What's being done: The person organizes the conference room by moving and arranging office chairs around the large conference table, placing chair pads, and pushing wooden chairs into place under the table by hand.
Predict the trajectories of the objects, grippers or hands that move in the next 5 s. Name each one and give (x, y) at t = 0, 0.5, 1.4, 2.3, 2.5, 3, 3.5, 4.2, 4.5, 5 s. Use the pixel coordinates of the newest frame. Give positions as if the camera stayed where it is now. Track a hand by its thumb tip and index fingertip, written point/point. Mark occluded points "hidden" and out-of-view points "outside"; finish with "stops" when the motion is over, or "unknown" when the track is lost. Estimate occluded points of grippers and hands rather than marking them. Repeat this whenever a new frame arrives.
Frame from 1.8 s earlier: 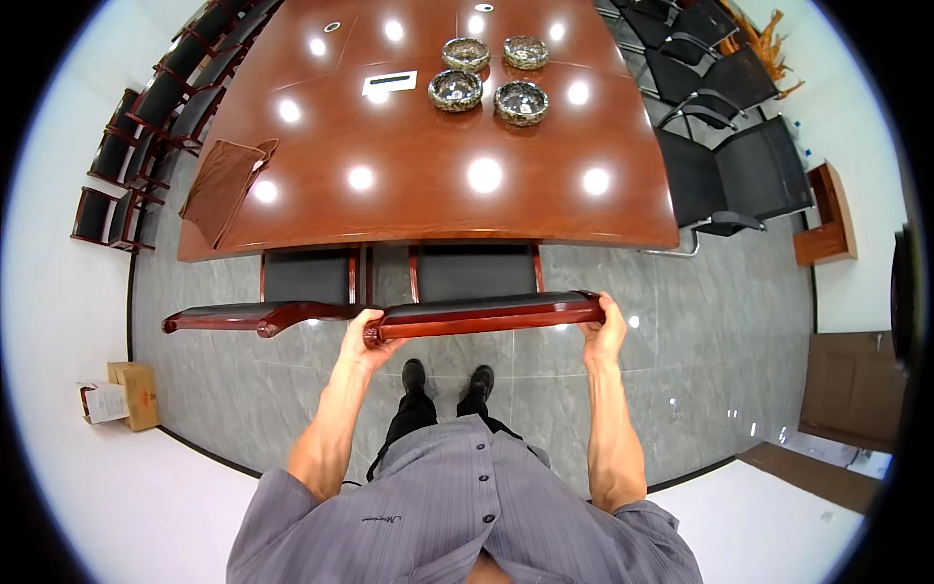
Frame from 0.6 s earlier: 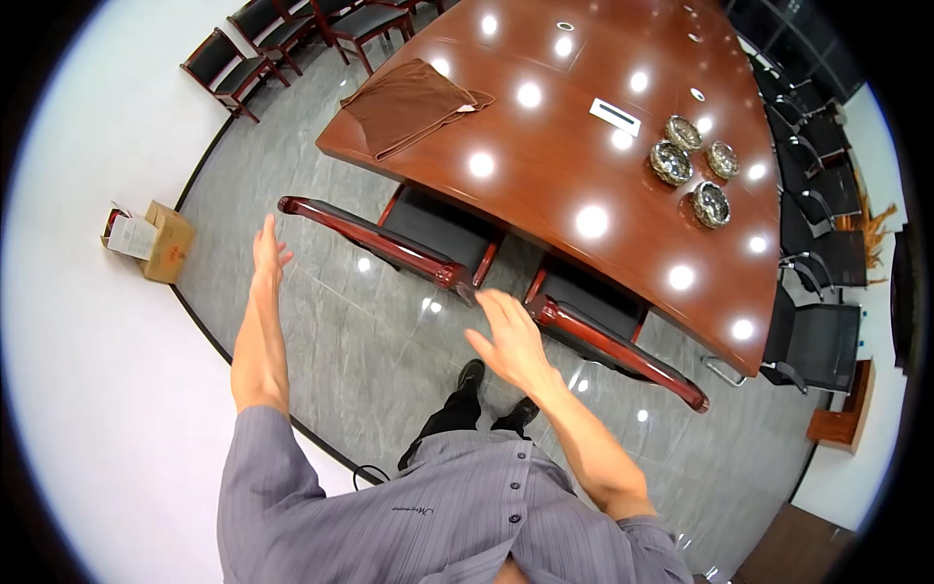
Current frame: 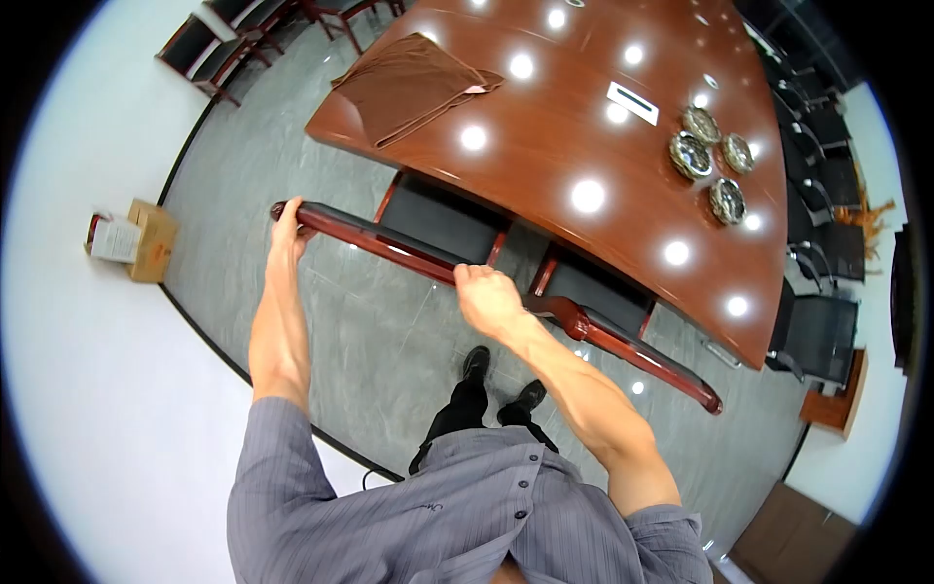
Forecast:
wooden chair with black padding: (606, 311) (606, 311) (606, 311) (629, 328) (638, 333) (661, 351) stops
wooden chair with black padding: (430, 237) (465, 244) (460, 253) (504, 259) (513, 264) (543, 277) stops
left hand: (298, 196)/(301, 204) (361, 212)/(361, 215) (370, 198)/(371, 213) (583, 342)/(599, 320) (584, 344)/(602, 325) (702, 462)/(715, 440) (731, 469)/(734, 460) (784, 411)/(782, 402) (782, 385)/(776, 384) (793, 364)/(788, 366)
right hand: (471, 291)/(469, 279) (554, 309)/(553, 303) (540, 317)/(554, 284) (662, 383)/(683, 370) (663, 383)/(683, 373) (658, 473)/(664, 462) (656, 517)/(655, 516) (773, 453)/(769, 452) (823, 418)/(821, 415) (862, 349)/(861, 344)

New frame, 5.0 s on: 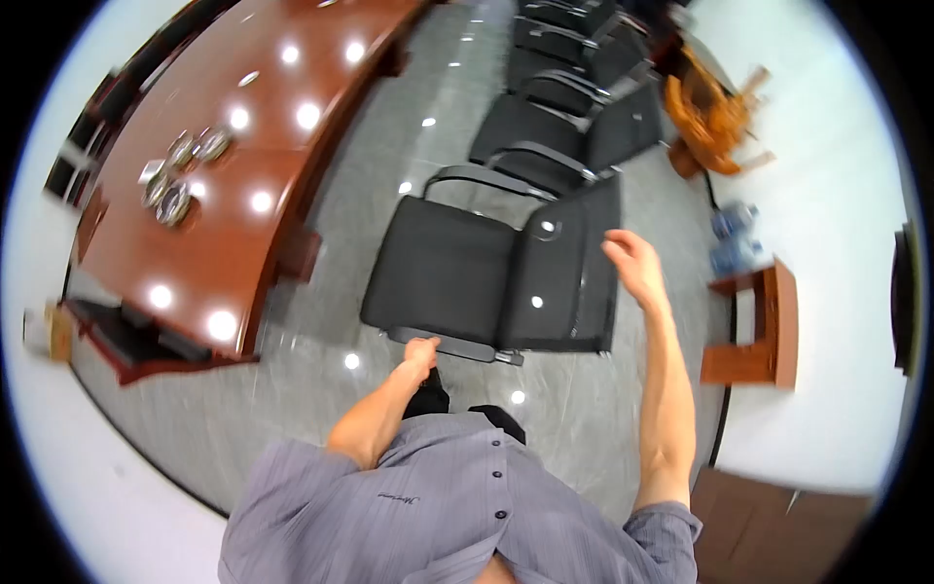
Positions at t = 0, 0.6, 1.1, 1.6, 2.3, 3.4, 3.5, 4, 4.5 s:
black office chair with chrome frame: (496, 277) (498, 275) (451, 242) (390, 236) (386, 236) (380, 219) stops
left hand: (439, 338)/(435, 345) (441, 333)/(442, 334) (379, 304)/(380, 305) (324, 289)/(319, 302) (322, 288)/(327, 300) (518, 247)/(515, 251) (541, 231)/(539, 235) (574, 178)/(565, 187) (597, 170)/(598, 187)
right hand: (608, 246)/(610, 237) (599, 210)/(594, 205) (517, 141)/(511, 132) (451, 144)/(450, 138) (447, 149)/(447, 150) (623, 202)/(618, 204) (639, 182)/(633, 183) (685, 104)/(680, 106) (652, 74)/(639, 80)

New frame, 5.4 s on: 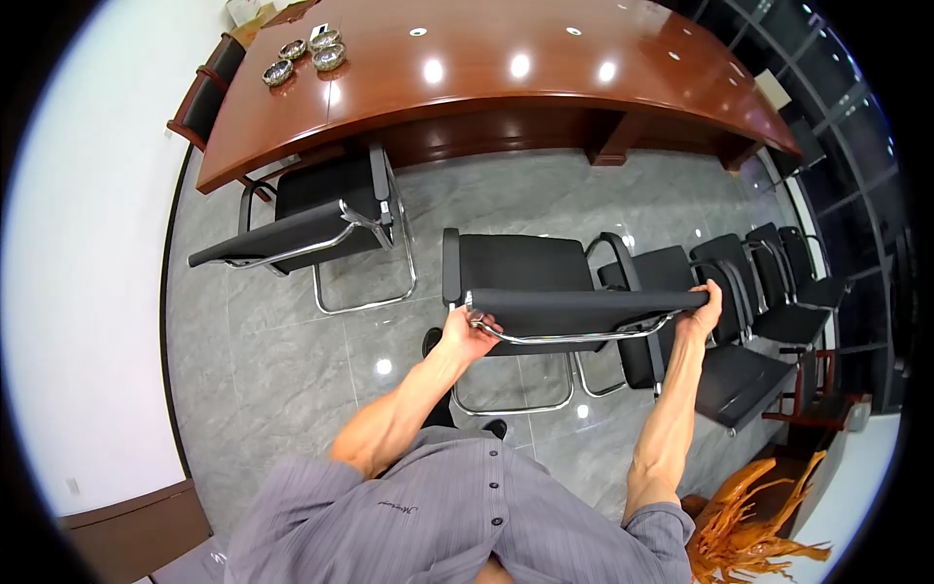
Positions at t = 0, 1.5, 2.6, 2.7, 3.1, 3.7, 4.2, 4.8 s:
black office chair with chrome frame: (543, 292) (477, 190) (476, 188) (476, 189) (473, 190) (473, 189) (468, 187) (464, 187)
left hand: (477, 304)/(475, 310) (402, 199)/(405, 201) (412, 189)/(405, 194) (412, 190)/(406, 194) (413, 195)/(408, 196) (424, 208)/(403, 196) (409, 211)/(408, 188) (485, 302)/(486, 301)
right hand: (711, 279)/(706, 288) (606, 177)/(591, 180) (601, 154)/(584, 160) (600, 154)/(584, 160) (601, 156)/(584, 161) (599, 150)/(584, 164) (591, 155)/(580, 182) (628, 370)/(631, 370)

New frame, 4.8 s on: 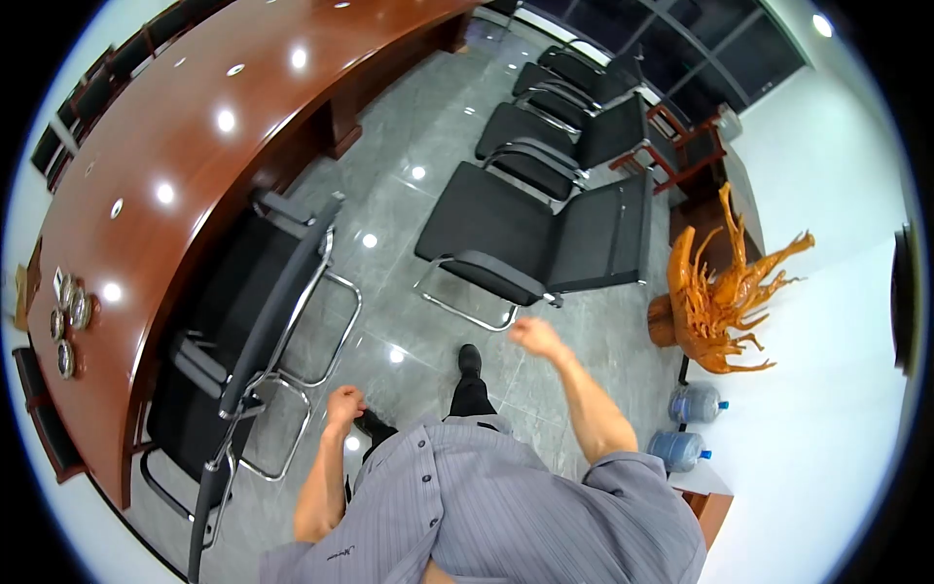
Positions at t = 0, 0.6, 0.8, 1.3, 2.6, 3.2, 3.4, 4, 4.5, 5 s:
black office chair with chrome frame: (533, 237) (552, 230) (551, 228) (496, 181) (415, 144) (406, 153) (391, 150) (368, 138) (369, 142) (365, 146)
left hand: (361, 394)/(361, 391) (522, 283)/(508, 291) (514, 270)/(507, 281) (441, 219)/(446, 226) (417, 195)/(425, 195) (410, 203)/(415, 208) (378, 200)/(384, 200) (347, 173)/(348, 177) (346, 178)/(348, 184) (422, 204)/(426, 209)
right hand: (511, 333)/(514, 327) (630, 223)/(631, 224) (634, 212)/(634, 215) (556, 120)/(555, 115) (522, 87)/(505, 101) (495, 110)/(484, 113) (472, 96)/(460, 102) (436, 84)/(427, 90) (434, 87)/(425, 92) (479, 147)/(477, 151)

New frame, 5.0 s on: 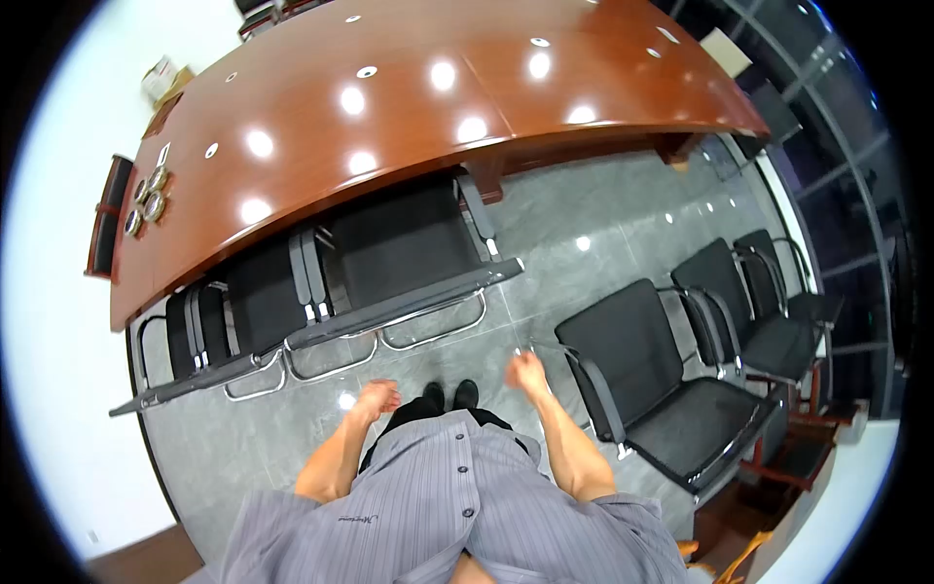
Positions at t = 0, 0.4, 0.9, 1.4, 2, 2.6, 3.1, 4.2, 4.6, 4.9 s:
black mesh-back office chair: (660, 387) (660, 387) (660, 387) (668, 395) (674, 400) (669, 358) (641, 287) (587, 217) stops
left hand: (391, 378)/(395, 382) (431, 385)/(433, 384) (548, 421)/(544, 422) (674, 472)/(657, 489) (669, 463)/(668, 466) (667, 404)/(667, 414) (626, 308)/(624, 311) (555, 227)/(547, 223) (580, 233)/(579, 243) (579, 229)/(583, 239)
right hand: (514, 358)/(513, 356) (557, 504)/(555, 504) (704, 494)/(697, 495) (767, 407)/(768, 402) (772, 402)/(769, 393) (793, 327)/(782, 332) (764, 210)/(758, 219) (703, 216)/(686, 227) (696, 213)/(680, 217) (693, 199)/(679, 203)

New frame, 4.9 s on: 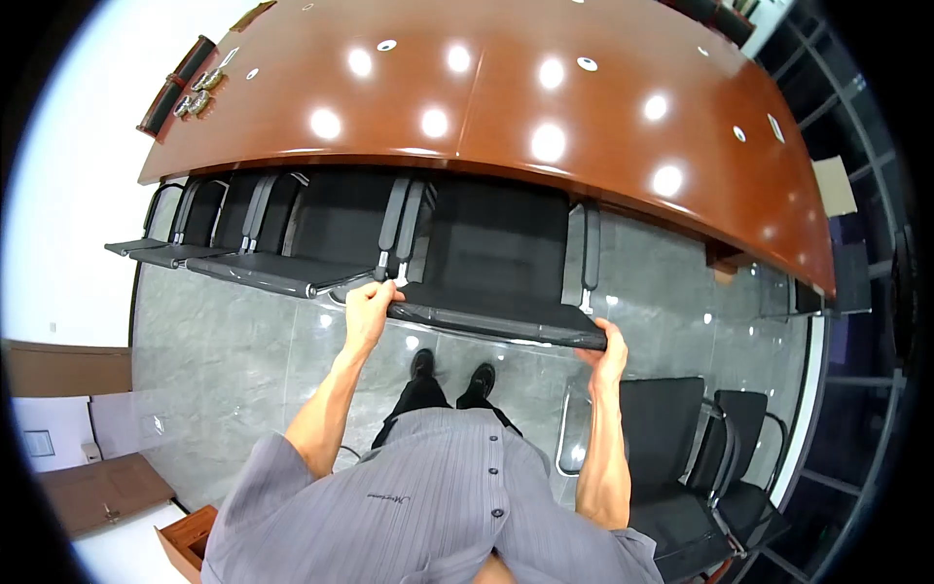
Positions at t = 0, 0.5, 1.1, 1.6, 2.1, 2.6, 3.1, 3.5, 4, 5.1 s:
black office chair with chrome frame: (668, 467) (668, 467) (668, 467) (668, 467) (668, 467) (668, 467) (668, 467) (672, 450) (682, 406) (683, 394)
left hand: (391, 287)/(399, 298) (379, 266)/(388, 286) (373, 264)/(387, 282) (390, 263)/(390, 280) (385, 266)/(389, 276) (423, 379)/(423, 379) (561, 505)/(558, 502) (652, 563)/(674, 536) (715, 471)/(714, 461) (732, 443)/(726, 450)
right hand: (612, 327)/(596, 320) (610, 323)/(592, 319) (613, 325)/(593, 322) (612, 321)/(593, 320) (514, 436)/(525, 431) (517, 549)/(515, 548) outside (712, 548)/(712, 531) (802, 469)/(791, 459) (812, 419)/(802, 424)

